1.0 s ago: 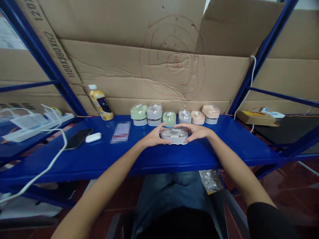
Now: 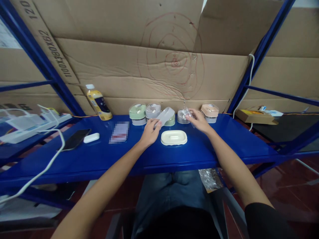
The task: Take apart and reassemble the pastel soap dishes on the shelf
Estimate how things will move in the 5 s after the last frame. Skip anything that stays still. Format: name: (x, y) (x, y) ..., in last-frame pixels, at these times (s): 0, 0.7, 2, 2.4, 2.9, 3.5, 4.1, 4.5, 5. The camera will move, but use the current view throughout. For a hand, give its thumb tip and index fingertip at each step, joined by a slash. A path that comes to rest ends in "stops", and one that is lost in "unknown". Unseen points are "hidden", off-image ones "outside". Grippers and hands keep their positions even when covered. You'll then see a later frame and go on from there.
grey soap dish with clear lid: (165, 117) (176, 134) (196, 110) stops
green soap dish with clear lid: (170, 121) (170, 121) (170, 121) (170, 121) (169, 126) (173, 136) (172, 129) (173, 133) (172, 133)
left hand: (160, 122)/(162, 122) (176, 146)/(170, 123) (167, 130)/(164, 120) (166, 129)/(164, 121) (165, 125)/(159, 119) (173, 144)/(174, 135) (169, 133)/(169, 131) (174, 143)/(169, 124) (172, 142)/(166, 120)
right hand: (185, 116)/(185, 111) (178, 141)/(171, 123) (191, 111)/(201, 106) (180, 114)/(185, 105) (166, 129)/(173, 121) (183, 119)/(184, 111) (184, 115)/(185, 110) (179, 137)/(172, 121) (172, 142)/(165, 126)

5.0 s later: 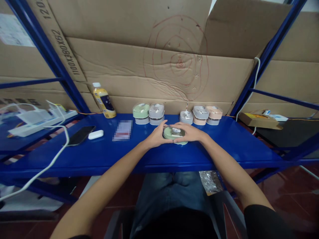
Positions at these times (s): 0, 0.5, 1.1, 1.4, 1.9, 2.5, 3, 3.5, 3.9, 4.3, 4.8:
green soap dish with clear lid: (174, 133) (173, 130) (171, 117) (174, 117) stops
grey soap dish with clear lid: (157, 110) (157, 110) (158, 110) (165, 113) (176, 134) (174, 130) (174, 130) (174, 132) stops
left hand: (174, 142)/(169, 120) (160, 128)/(160, 118) (159, 118)/(162, 109) (165, 123)/(168, 113) (175, 147)/(176, 126) (170, 135)/(172, 132) (168, 134)/(171, 131) (174, 140)/(168, 122) (174, 141)/(170, 125) (173, 142)/(170, 126) (170, 140)/(169, 124)
right hand: (174, 142)/(168, 126) (177, 141)/(174, 121) (173, 123)/(174, 115) (181, 114)/(181, 110) (175, 143)/(172, 127) (189, 116)/(189, 116) (189, 115)/(189, 114) (173, 140)/(173, 124) (174, 141)/(171, 125) (174, 141)/(171, 126) (180, 144)/(173, 125)

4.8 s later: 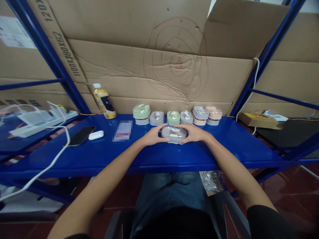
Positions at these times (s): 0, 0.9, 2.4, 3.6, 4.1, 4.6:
grey soap dish with clear lid: (174, 134) (186, 111) stops
grey soap dish with clear lid: (157, 118) (157, 127) (172, 131) (175, 133) (176, 133) (165, 133)
left hand: (170, 141)/(169, 125) (163, 134)/(155, 124) (168, 134)/(169, 130) (177, 145)/(170, 118) (177, 147)/(171, 119) (165, 143)/(164, 130)
right hand: (180, 144)/(173, 126) (177, 110)/(189, 105) (186, 117)/(188, 111) (175, 143)/(168, 125) (174, 145)/(167, 127) (175, 135)/(173, 123)

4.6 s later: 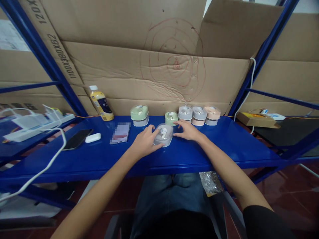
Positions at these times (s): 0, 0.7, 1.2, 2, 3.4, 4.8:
grey soap dish with clear lid: (163, 134) (159, 118) stops
green soap dish with clear lid: (139, 113) (139, 113) (141, 112) (174, 134) (175, 134) (167, 123)
left hand: (163, 144)/(162, 131) (160, 124)/(157, 117) (148, 114)/(136, 108) (170, 146)/(170, 123) (174, 146)/(170, 125) (167, 134)/(163, 117)
right hand: (174, 136)/(172, 124) (173, 133)/(172, 126) (173, 133)/(172, 127) (174, 138)/(171, 123) (176, 143)/(168, 127) (185, 115)/(184, 111)

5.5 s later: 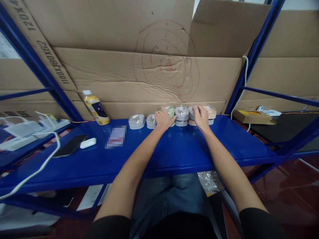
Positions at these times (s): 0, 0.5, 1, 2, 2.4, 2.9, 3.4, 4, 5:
green soap dish with clear lid: (172, 123) (172, 123) (172, 123) (172, 123) (172, 123) (172, 123) (172, 123) hidden (163, 124)
grey soap dish with clear lid: (137, 121) (139, 120) (135, 115) (169, 138) (161, 121) (169, 136) (171, 138) (162, 123) (149, 115)
peach soap dish with clear lid: (211, 112) (211, 112) (211, 112) (211, 112) (211, 112) (211, 112) (211, 112) (211, 112) (203, 112)
grey soap dish with clear lid: (211, 121) (211, 121) (211, 121) (211, 121) (211, 121) (211, 121) (211, 121) (211, 121) (203, 122)
left hand: (176, 116)/(163, 107) (146, 120)/(138, 115) (141, 117)/(131, 112) (167, 145)/(171, 138) (158, 125)/(160, 126) (167, 145)/(168, 127) (170, 149)/(169, 124) (162, 132)/(158, 117) (144, 111)/(144, 112)
right hand: (195, 105)/(191, 110) (193, 107)/(190, 112) (192, 108)/(189, 112) (181, 121)/(182, 114) (183, 116)/(184, 112) (177, 137)/(171, 123) (172, 145)/(165, 130) (186, 110)/(181, 112) unknown

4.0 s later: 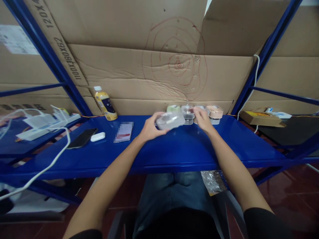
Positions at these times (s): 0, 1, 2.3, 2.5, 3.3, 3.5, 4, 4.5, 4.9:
grey soap dish with clear lid: (200, 111) (197, 112) (184, 111) stops
green soap dish with clear lid: hidden (169, 121) (155, 122) stops
grey soap dish with clear lid: (187, 111) (183, 112) (170, 112) stops
grey soap dish with clear lid: hidden (157, 122) (141, 123) stops
green soap dish with clear lid: (173, 109) (168, 112) (155, 112) stops
grey soap dish with clear lid: (170, 120) (156, 112) (140, 113) stops
peach soap dish with clear lid: (215, 112) (209, 111) (190, 112) (174, 133) (176, 137) (177, 135) (168, 119) (178, 134) (179, 135)
grey soap dish with clear lid: (188, 121) (183, 122) (170, 122) stops
peach soap dish with clear lid: (196, 121) (196, 122) (183, 121) stops
grey soap dish with clear lid: (215, 121) (209, 121) (196, 118) stops
left hand: (168, 130)/(164, 114) (150, 108)/(150, 109) (169, 127)/(166, 114) (169, 142)/(171, 122) (176, 145)/(177, 131) (175, 139)/(178, 137) (162, 122)/(165, 125) (178, 143)/(174, 124) (179, 147)/(174, 121)

